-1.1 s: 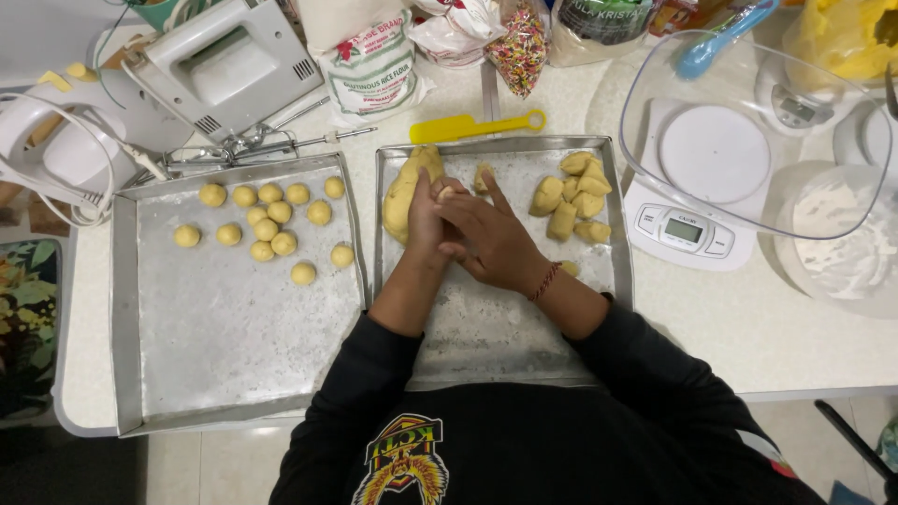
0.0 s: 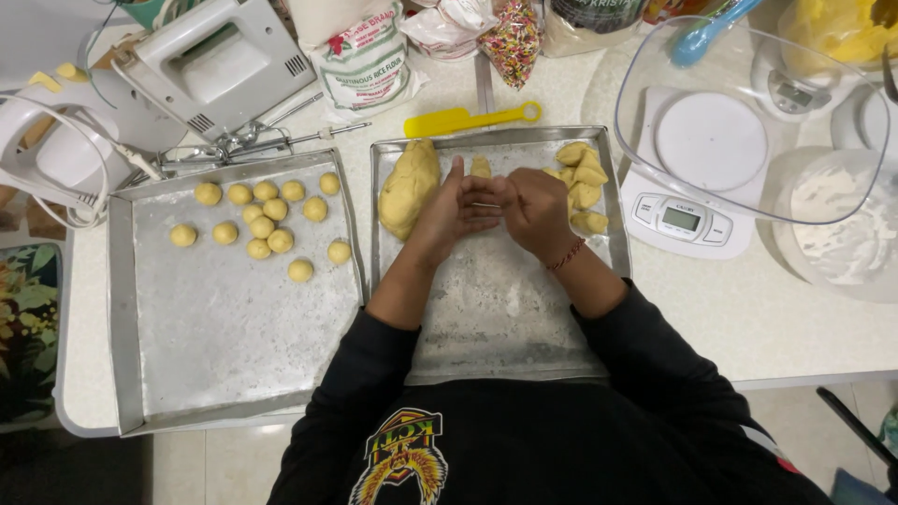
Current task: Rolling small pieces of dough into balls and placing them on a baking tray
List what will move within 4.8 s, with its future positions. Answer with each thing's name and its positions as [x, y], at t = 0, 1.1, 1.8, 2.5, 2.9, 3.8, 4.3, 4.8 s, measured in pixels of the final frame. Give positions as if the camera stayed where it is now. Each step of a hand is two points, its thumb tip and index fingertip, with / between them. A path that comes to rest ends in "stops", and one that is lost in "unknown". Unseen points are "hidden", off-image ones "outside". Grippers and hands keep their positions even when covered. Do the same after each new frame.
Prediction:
small yellow dough piece: hidden [477, 178] [467, 207] [451, 210] hidden hidden hidden hidden
left hand: [456, 156]/[500, 188] [414, 155]/[470, 155] [439, 157]/[482, 169] [420, 138]/[457, 182] [424, 161]/[464, 190] [426, 158]/[476, 173] [419, 158]/[474, 175] [429, 153]/[472, 174]
right hand: [496, 177]/[513, 210] [485, 176]/[484, 170] [439, 229]/[454, 203] [445, 219]/[438, 187] [448, 214]/[444, 197] [450, 213]/[450, 199] [451, 212]/[440, 191] [444, 217]/[451, 195]

